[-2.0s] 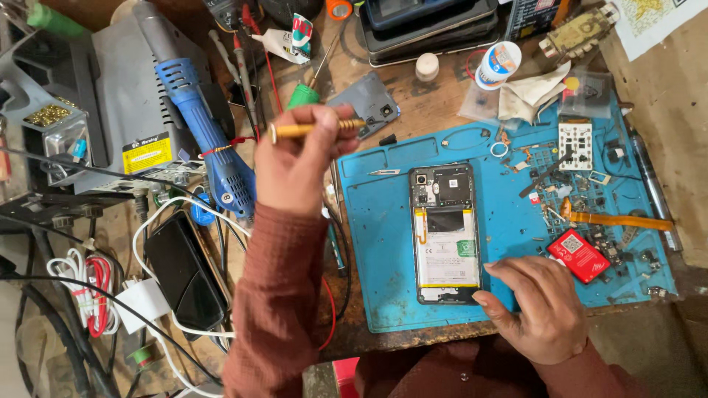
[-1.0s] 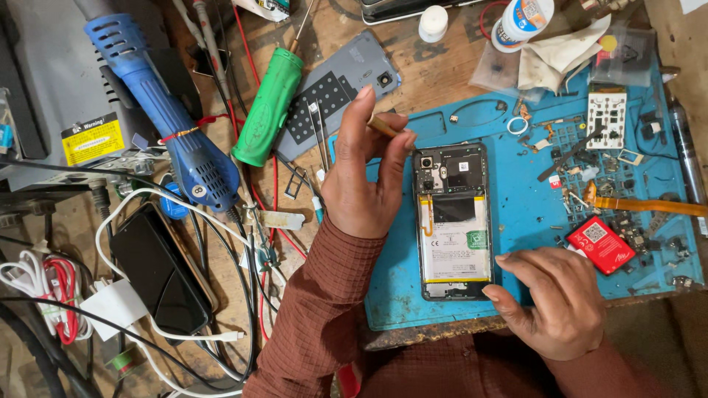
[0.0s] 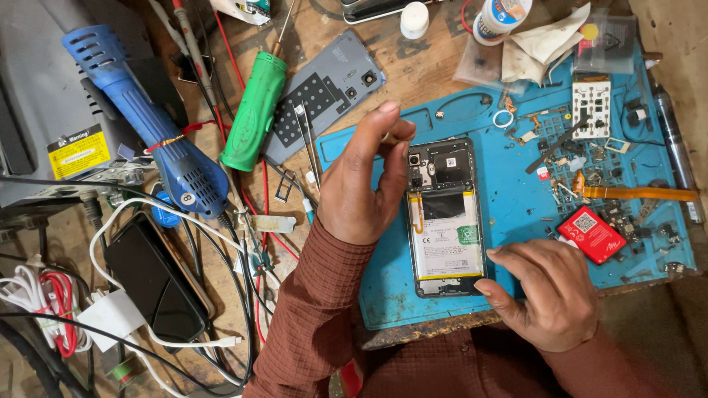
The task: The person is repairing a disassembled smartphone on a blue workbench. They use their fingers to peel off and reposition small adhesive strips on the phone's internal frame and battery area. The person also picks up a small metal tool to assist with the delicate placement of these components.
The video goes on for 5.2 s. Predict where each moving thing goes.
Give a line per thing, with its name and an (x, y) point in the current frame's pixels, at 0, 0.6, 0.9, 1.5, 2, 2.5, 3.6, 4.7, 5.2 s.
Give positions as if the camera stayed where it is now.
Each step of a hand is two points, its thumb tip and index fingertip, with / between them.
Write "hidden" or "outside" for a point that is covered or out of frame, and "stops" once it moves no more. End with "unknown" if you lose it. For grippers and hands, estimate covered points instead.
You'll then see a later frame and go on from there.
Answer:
small gold screwdriver: (392, 138) (403, 135) (406, 131) (408, 130) (402, 121) (409, 136) (401, 129) stops
left hand: (401, 144)/(387, 102) (413, 138)/(399, 93) (416, 138)/(403, 88) (421, 140)/(402, 82) (409, 132)/(403, 87) (424, 144)/(408, 90) (415, 135)/(407, 90) (414, 138)/(400, 95) (409, 134)/(394, 96)
right hand: (475, 280)/(497, 253) (475, 280)/(496, 254) (476, 280)/(496, 253) (477, 279)/(498, 251) (476, 278)/(499, 251) (477, 279)/(498, 252) (458, 309)/(490, 256) stops

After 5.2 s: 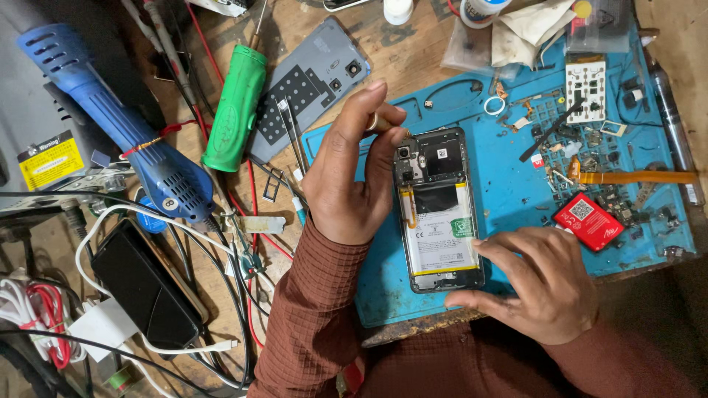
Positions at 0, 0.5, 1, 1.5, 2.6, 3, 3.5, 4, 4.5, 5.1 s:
small gold screwdriver: (381, 125) (382, 127) (386, 131) (395, 135) hidden hidden hidden hidden hidden hidden
left hand: (392, 125)/(373, 86) (393, 127)/(376, 95) (391, 133)/(382, 100) (411, 136)/(398, 94) (424, 119)/(426, 59) (420, 121)/(424, 57) (430, 132)/(425, 63) (422, 124)/(425, 69) (418, 132)/(426, 72) (417, 123)/(422, 69)

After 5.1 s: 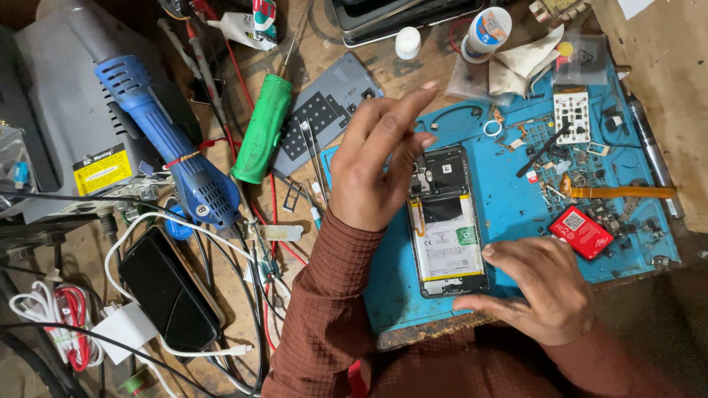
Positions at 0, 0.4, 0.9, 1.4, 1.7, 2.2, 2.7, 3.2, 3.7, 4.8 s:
left hand: (424, 139)/(428, 91) (425, 142)/(428, 88) (412, 143)/(425, 91) (420, 139)/(420, 92) (418, 141)/(419, 93) (420, 142)/(422, 98) (423, 141)/(420, 95) (446, 136)/(461, 85) (445, 135)/(475, 81) (443, 130)/(467, 71)

